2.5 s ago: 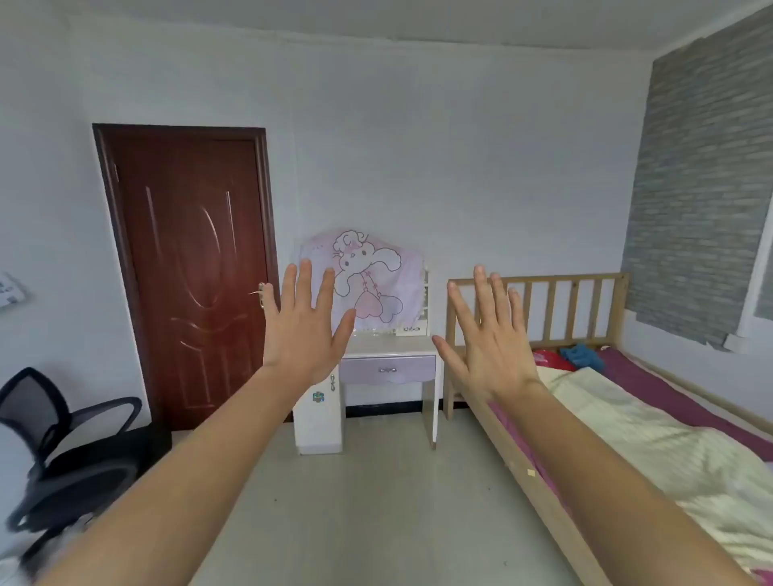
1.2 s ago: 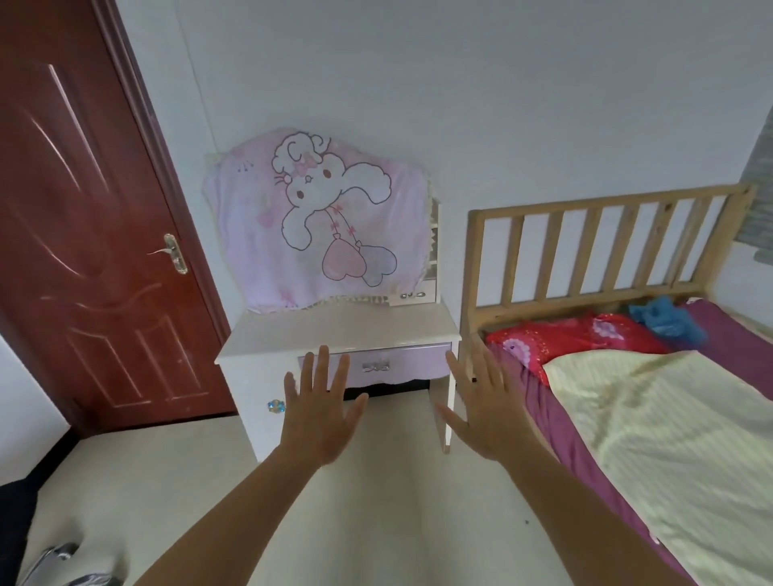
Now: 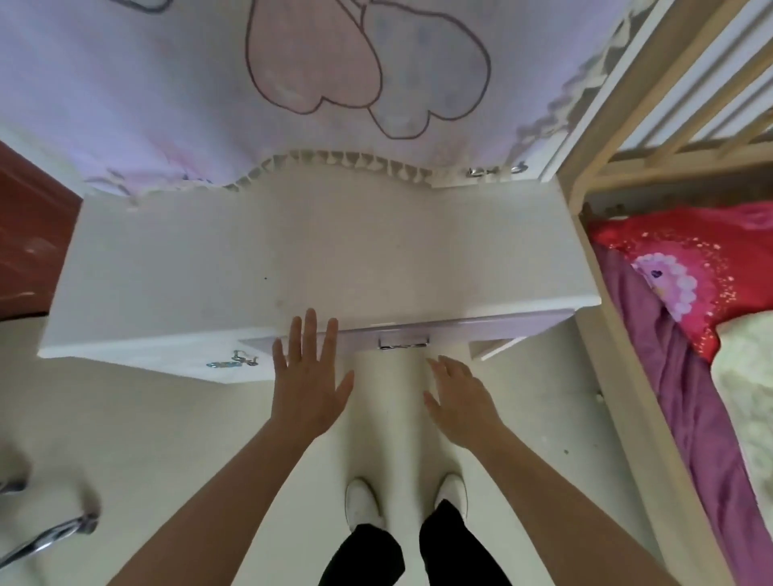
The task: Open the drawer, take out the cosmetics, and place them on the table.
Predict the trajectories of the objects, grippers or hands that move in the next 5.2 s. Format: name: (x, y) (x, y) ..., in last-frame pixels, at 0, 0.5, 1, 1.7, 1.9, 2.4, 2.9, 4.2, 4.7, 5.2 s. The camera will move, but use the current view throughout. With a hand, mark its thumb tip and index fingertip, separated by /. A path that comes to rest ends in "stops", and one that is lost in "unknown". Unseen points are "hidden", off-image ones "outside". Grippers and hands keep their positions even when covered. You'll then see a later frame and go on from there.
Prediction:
wooden drawer with lilac front: (405, 333) (417, 334) (416, 345) (419, 375) (420, 375) (423, 378) (417, 387) stops
square white compact: hidden hidden hidden (368, 365) (368, 365) (368, 365) (368, 365) (381, 373) (378, 393) (382, 391)
round white powder jar: hidden hidden hidden (417, 365) (417, 365) (417, 365) (417, 365) hidden (456, 405) (442, 397)
cream oval bottle with loop cap: hidden hidden hidden (449, 347) (449, 347) (449, 347) (449, 347) (447, 352) (446, 354) (443, 366)
left hand: (351, 369)/(328, 322) (366, 363)/(338, 305) (359, 371)/(338, 309) (358, 431)/(343, 433) (358, 433)/(346, 430) (358, 444)/(345, 444) (372, 436)/(352, 451) (382, 392)/(377, 355) (383, 415)/(371, 385) (388, 415)/(372, 378)
right hand: (426, 389)/(431, 355) (392, 371)/(404, 348) (408, 390)/(411, 383) (420, 442)/(423, 441) (420, 441)/(422, 437) (422, 448)/(424, 448) (463, 413)/(462, 418) (443, 396)/(445, 337) (440, 379)/(436, 343) (439, 403)/(437, 361)

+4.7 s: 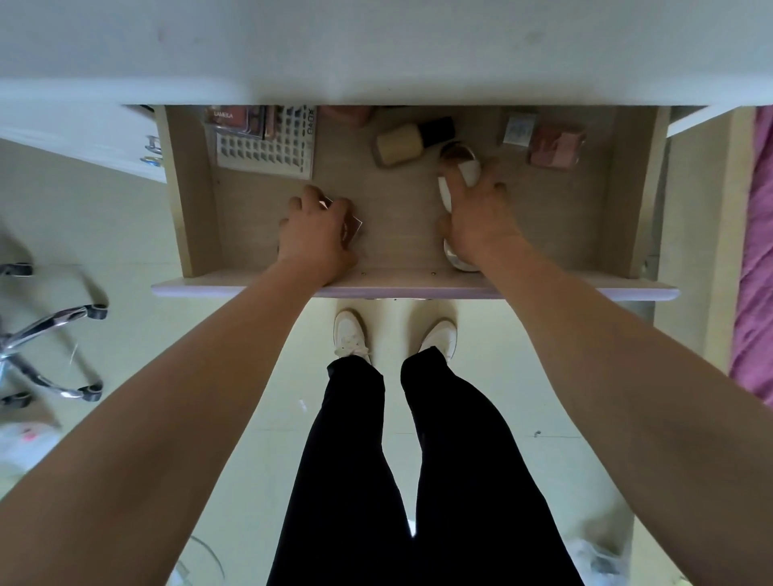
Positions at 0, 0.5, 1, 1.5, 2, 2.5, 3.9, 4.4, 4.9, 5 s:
square white compact: (342, 222) (342, 219) (273, 184) outside outside outside hidden hidden hidden hidden
round white powder jar: (457, 253) (440, 240) hidden hidden hidden outside stops
cream oval bottle with loop cap: (458, 179) (450, 195) (386, 180) outside outside outside stops
small clear blush compact: (233, 118) (233, 118) hidden hidden hidden hidden hidden (238, 138) (232, 160) (231, 164)
stack of eyeshadow palettes: (261, 122) (261, 122) hidden hidden hidden hidden hidden (276, 149) (289, 171) (290, 185)
beige foundation bottle with black cap: (411, 140) (411, 140) hidden hidden hidden hidden (362, 149) (324, 180) (307, 181) (307, 181)
left hand: (353, 252)/(342, 211) (357, 253)/(341, 201) (291, 231)/(259, 151) (28, 41)/outside outside outside (284, 192)/(259, 114) (287, 201)/(258, 138) (294, 196)/(239, 132) (293, 215)/(245, 147)
right hand: (442, 215)/(446, 160) (433, 247)/(441, 188) (387, 225)/(392, 175) outside outside outside (397, 205)/(381, 145) (345, 201)/(366, 177) (306, 198)/(293, 132) (304, 213)/(297, 153)

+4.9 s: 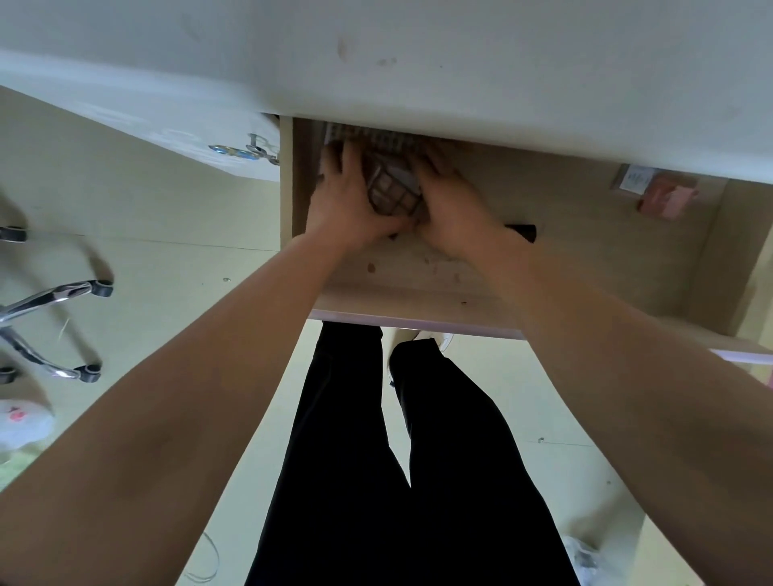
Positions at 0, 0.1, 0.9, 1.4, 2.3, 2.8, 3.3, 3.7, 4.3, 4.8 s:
small clear blush compact: (358, 178) (357, 182) (346, 221) (174, 37) outside stops
stack of eyeshadow palettes: (393, 187) (391, 201) (387, 246) (357, 42) outside outside stops
white false eyelash tray: (368, 141) (368, 141) (368, 141) (368, 141) (368, 141) (368, 141) (380, 171) (407, 234) (411, 233) (312, 38)
beige foundation bottle with black cap: (513, 233) (513, 233) (513, 233) (513, 233) (513, 233) (513, 233) (495, 240) (496, 240) (507, 251) (564, 71)
left hand: (413, 220)/(356, 143) (407, 239)/(359, 160) (338, 245)/(353, 210) (216, 34)/(149, 19) outside (268, 131)/(271, 110) (389, 244)/(399, 172) (390, 271)/(405, 197) (397, 287)/(396, 188) (328, 180)/outside
right hand: (413, 220)/(409, 149) (410, 235)/(408, 172) (390, 254)/(408, 236) outside/(411, 17) outside (435, 32)/(436, 59) (493, 283)/(472, 236) (508, 267)/(491, 221) (533, 277)/(528, 236) (532, 131)/(584, 78)

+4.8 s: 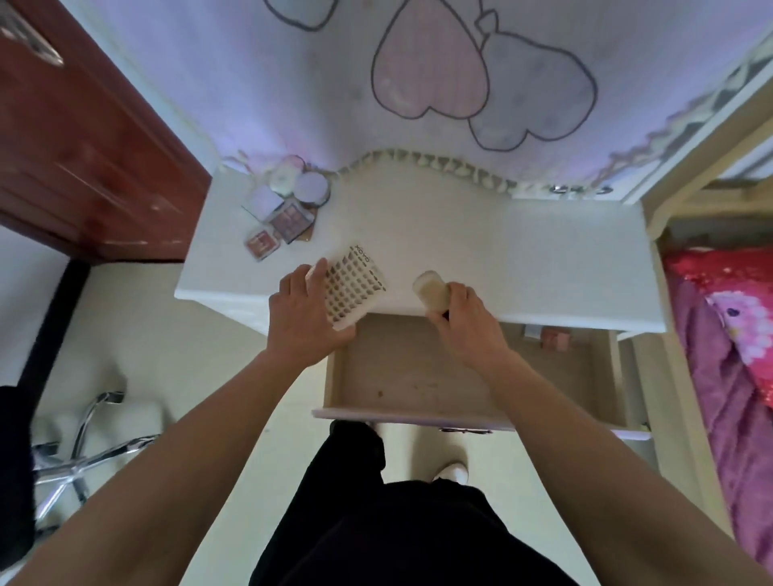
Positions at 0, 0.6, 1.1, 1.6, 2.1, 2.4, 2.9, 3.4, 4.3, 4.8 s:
white false eyelash tray: (350, 286) (355, 247) (343, 221) stops
beige foundation bottle with black cap: (435, 294) (408, 250) (386, 237) (379, 247) stops
small pale square case: (533, 331) (533, 331) (533, 331) (533, 331) (533, 331) (533, 331) (489, 348) (482, 337) hidden hidden
small pink blush case: (556, 340) (556, 340) (556, 340) (556, 340) (556, 340) (557, 338) (512, 348) (507, 342) hidden hidden
brown rectangular foundation bottle: hidden hidden hidden hidden hidden hidden hidden hidden (480, 324) (480, 346)
pink makeup puff: hidden hidden hidden hidden hidden hidden (438, 317) (440, 328) (437, 347) hidden
left hand: (355, 332)/(320, 268) (349, 267)/(338, 224) (329, 226)/(321, 205) (340, 232)/(331, 221) (448, 353)/(435, 339) (462, 385)/(464, 361) (439, 371)/(440, 343) (445, 358)/(445, 330) (442, 366)/(438, 342) (475, 358)/(468, 324)
right hand: (429, 312)/(448, 293) (397, 254)/(417, 263) (375, 244)/(399, 237) (406, 257)/(419, 247) (516, 382)/(518, 381) (528, 381)/(553, 344) (487, 379)/(492, 342) (468, 371)/(485, 335) (473, 360)/(478, 325) (498, 395)/(521, 379)

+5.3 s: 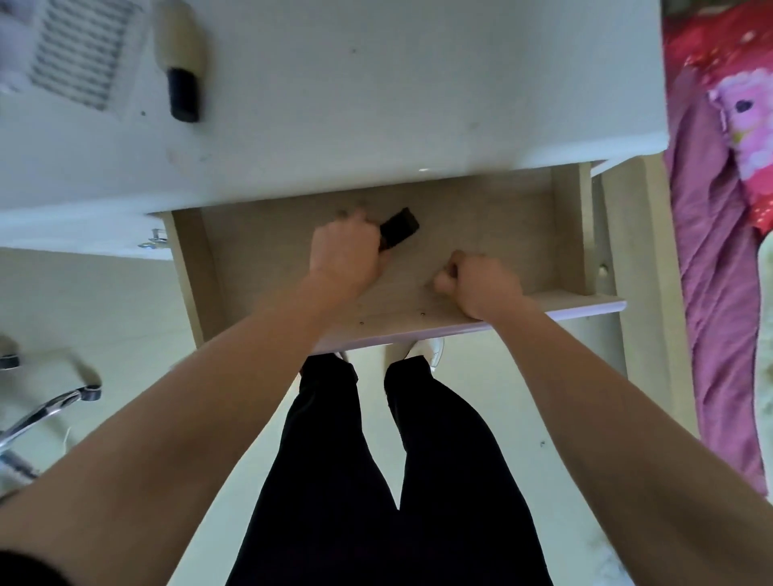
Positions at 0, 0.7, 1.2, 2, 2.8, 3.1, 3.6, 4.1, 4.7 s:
beige foundation bottle with black cap: (180, 58) (180, 58) (180, 58) (180, 58) (180, 58) (180, 58) (180, 58) (172, 54) (162, 49)
small pale square case: hidden outside (61, 41) outside outside stops
small pink blush case: hidden (194, 21) (79, 101) outside outside (105, 72) (92, 38) (82, 22) (68, 17)
brown rectangular foundation bottle: (391, 232) outside outside (29, 69) (41, 68) (56, 95) (41, 122) (37, 135) (37, 135)
left hand: (384, 248)/(368, 235) outside outside (10, 58)/(1, 98) (23, 72)/outside (36, 112)/(4, 107) (29, 131)/(2, 121) outside outside
right hand: (444, 275)/(454, 276) outside (82, 26)/(87, 52) outside outside (99, 52)/(112, 78) (93, 33)/(104, 30) (102, 14)/(126, 4) (131, 56)/(188, 13)

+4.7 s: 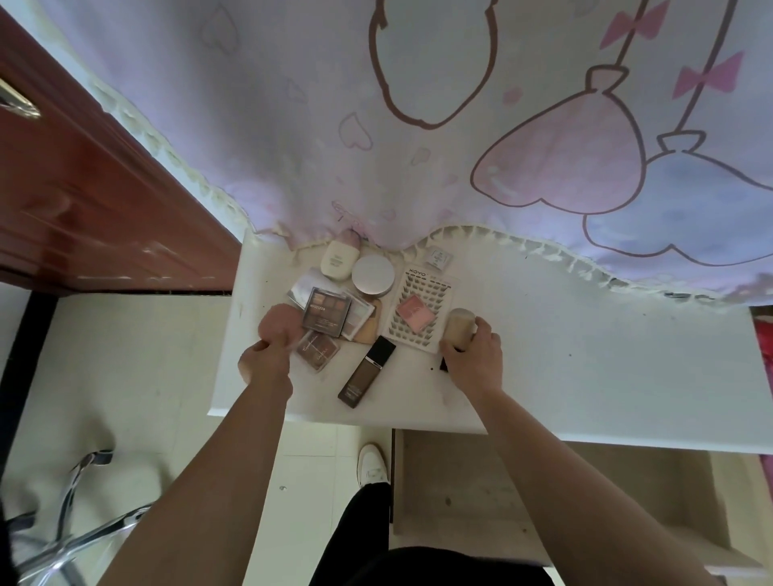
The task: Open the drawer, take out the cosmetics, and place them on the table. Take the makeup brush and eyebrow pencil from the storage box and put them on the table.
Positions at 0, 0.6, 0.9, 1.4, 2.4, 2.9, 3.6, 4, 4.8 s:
wooden drawer with lilac front: (556, 507) (556, 507) (556, 507) (556, 512) (573, 477) (567, 451) (569, 470) (569, 470) hidden
left hand: (283, 331)/(286, 345) (343, 280)/(318, 243) (450, 371)/(431, 323) (529, 580)/(512, 531) (495, 502)/(500, 465) (487, 445)/(481, 410) (573, 403)/(543, 349) outside unknown
right hand: (446, 342)/(477, 317) (485, 302)/(526, 267) (576, 431)/(623, 408) outside/(606, 553) (604, 517)/(605, 488) (599, 449)/(612, 409) (686, 429)/(692, 385) outside unknown

